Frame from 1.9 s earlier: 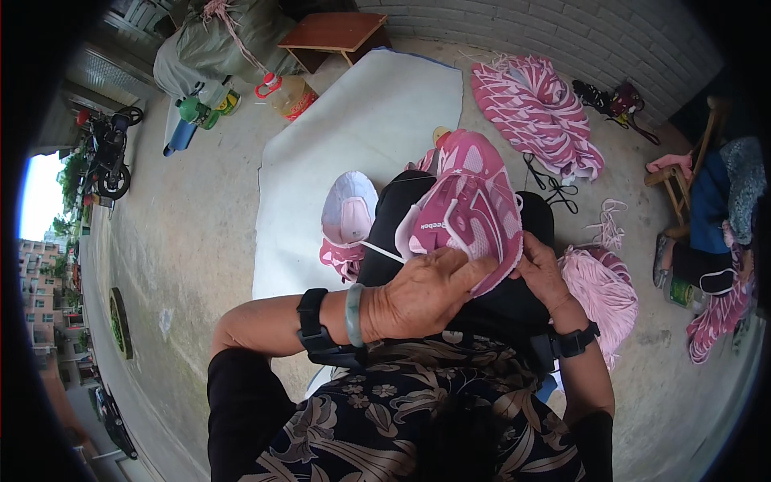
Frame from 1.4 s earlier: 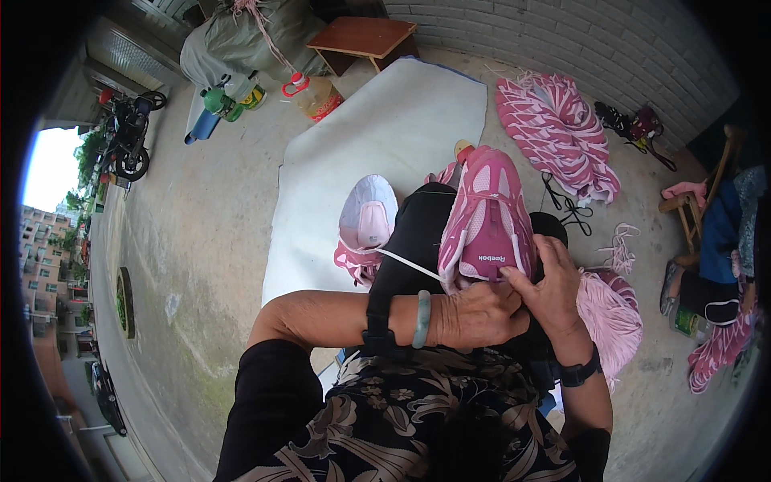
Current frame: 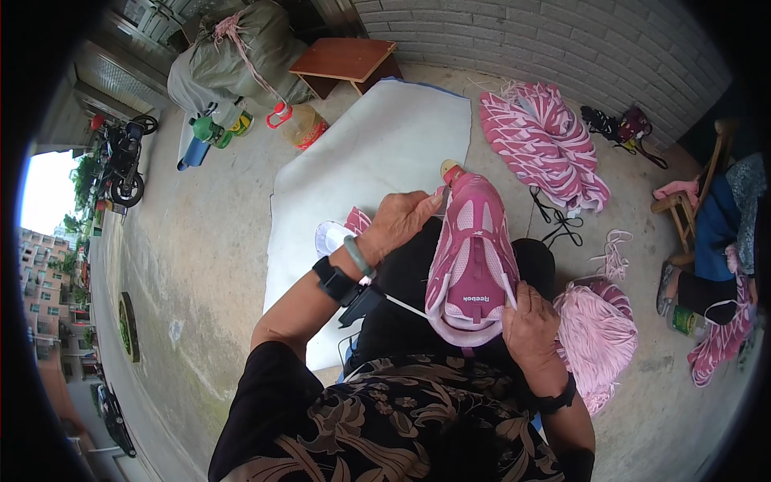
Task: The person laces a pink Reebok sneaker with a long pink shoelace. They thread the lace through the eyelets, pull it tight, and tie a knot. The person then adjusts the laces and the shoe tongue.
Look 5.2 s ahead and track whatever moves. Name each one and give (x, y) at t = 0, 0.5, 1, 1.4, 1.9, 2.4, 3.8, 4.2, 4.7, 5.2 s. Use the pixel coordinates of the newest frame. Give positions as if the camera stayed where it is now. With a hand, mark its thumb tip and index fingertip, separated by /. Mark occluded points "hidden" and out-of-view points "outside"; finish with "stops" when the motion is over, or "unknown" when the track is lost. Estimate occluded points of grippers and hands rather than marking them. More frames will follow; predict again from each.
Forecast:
long pink shoelace: hidden hidden hidden hidden hidden (584, 287) (510, 273) (512, 272) (486, 271) (486, 246)
left hand: (440, 204)/(433, 210) (470, 296)/(451, 248) (436, 296)/(434, 253) (444, 316)/(437, 254) (442, 311)/(435, 255) (512, 238)/(523, 207) (484, 269)/(482, 266) (481, 282)/(473, 281) (486, 280)/(469, 271) (467, 250)/(466, 241)
right hand: (512, 305)/(525, 281) (523, 293)/(522, 273) (486, 314)/(497, 287) (577, 310)/(576, 309) (552, 311)/(557, 305) (520, 280)/(529, 278) (534, 283)/(538, 278) (538, 269)/(537, 260) (493, 277)/(495, 273) (505, 253)/(508, 252)

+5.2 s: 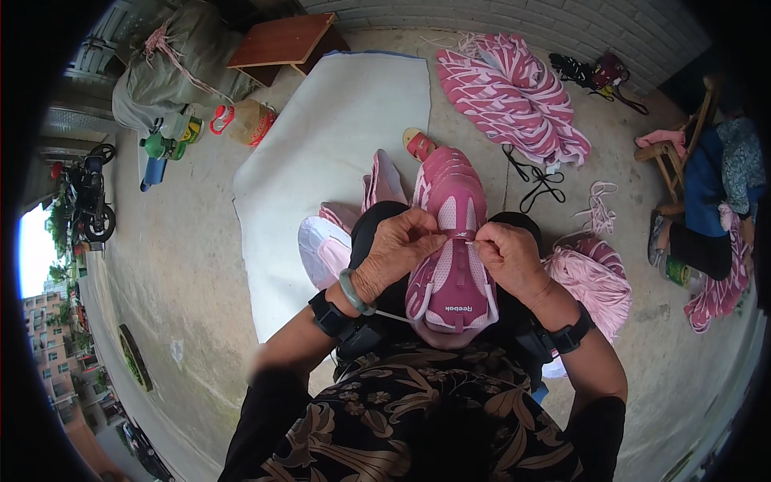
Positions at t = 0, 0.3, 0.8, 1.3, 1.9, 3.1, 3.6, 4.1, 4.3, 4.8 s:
long pink shoelace: (459, 236) (461, 238) (460, 245) (462, 241) (459, 240) (481, 254) (471, 248) (465, 245) (461, 243) (479, 231)
left hand: (439, 242)/(436, 232) (450, 256)/(442, 238) (458, 260)/(445, 241) (458, 246)/(453, 238) (292, 215)/(286, 217) (113, 113)/(116, 123) unknown
right hand: (482, 243)/(485, 242) (481, 243)/(484, 245) (468, 247)/(474, 248) (469, 248)/(471, 246) (509, 257)/(504, 237) unknown

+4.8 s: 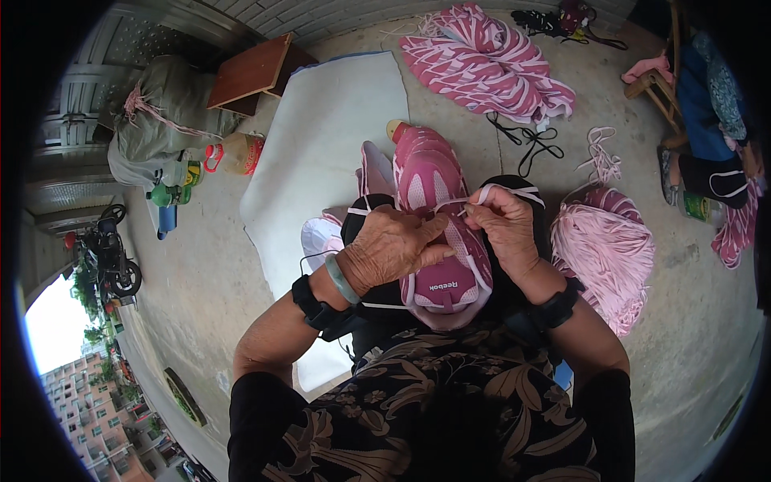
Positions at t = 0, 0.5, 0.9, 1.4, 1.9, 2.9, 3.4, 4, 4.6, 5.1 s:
long pink shoelace: (455, 202) (452, 203) (451, 203) (451, 205) (452, 203) (375, 191) (392, 166) (438, 179) (452, 202) (443, 206)
left hand: (448, 255)/(443, 219) (450, 259)/(445, 219) (451, 260)/(445, 218) (454, 259)/(448, 219) (436, 235)/(429, 211) (348, 231)/(351, 227) (375, 230)/(372, 231) (424, 211)/(426, 217) (427, 222)/(429, 211) (431, 245)/(420, 209)
right hand: (469, 207)/(471, 205) (465, 207)/(467, 205) (466, 209)/(468, 204) (470, 210)/(468, 206) (477, 205)/(482, 196) (411, 128)/(412, 128) outside outside (553, 123)/(541, 101) (449, 220)/(449, 185)

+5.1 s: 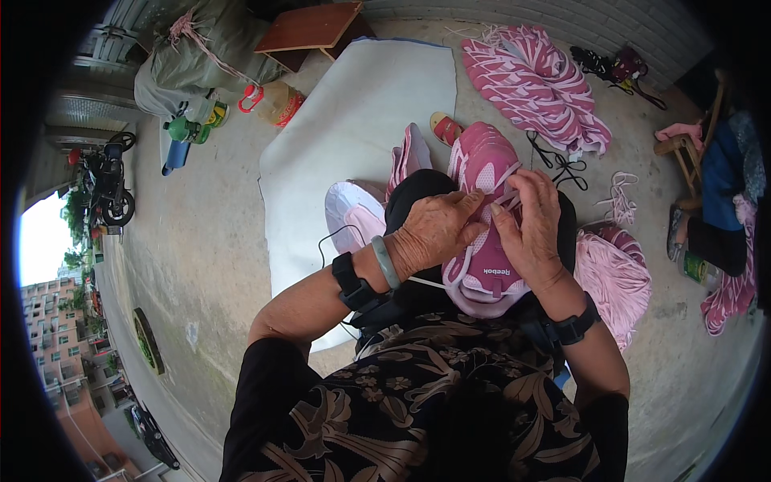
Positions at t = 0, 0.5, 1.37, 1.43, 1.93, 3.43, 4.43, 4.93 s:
long pink shoelace: (501, 196) (491, 190) (487, 188) (485, 188) (483, 196) (493, 209) (488, 225) (480, 222)
left hand: (480, 230)/(478, 194) (471, 218)/(469, 196) (468, 221)/(469, 201) (467, 220)/(468, 203) (459, 224)/(467, 215) (464, 220)/(451, 168) (463, 225)/(458, 219) (444, 180)/(442, 179)
right hand: (502, 211)/(514, 178) (482, 221)/(513, 181) (483, 217)/(512, 175) (483, 219)/(511, 175) (483, 225)/(505, 181) (616, 356)/(616, 362) (500, 257)/(518, 254) (498, 290)/(512, 290)

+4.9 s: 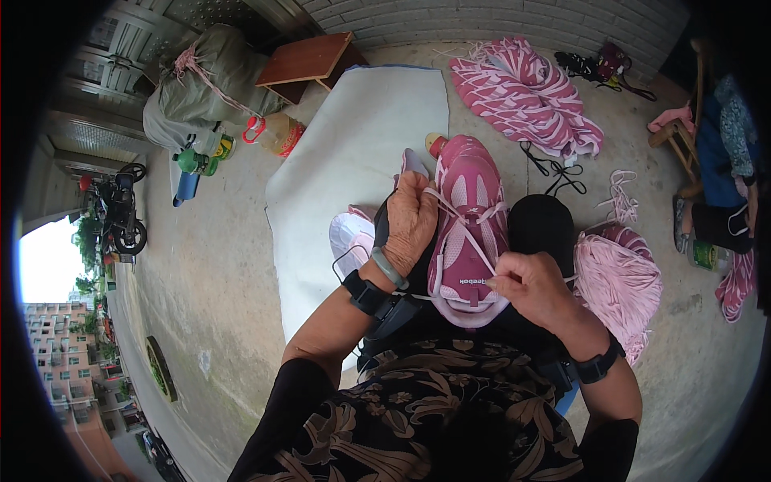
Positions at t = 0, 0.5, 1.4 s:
left hand: (431, 190)/(428, 189) (444, 208)/(442, 203) (487, 228)/(449, 156)
right hand: (490, 290)/(505, 290) (516, 294)/(529, 289) (504, 230)/(504, 207)

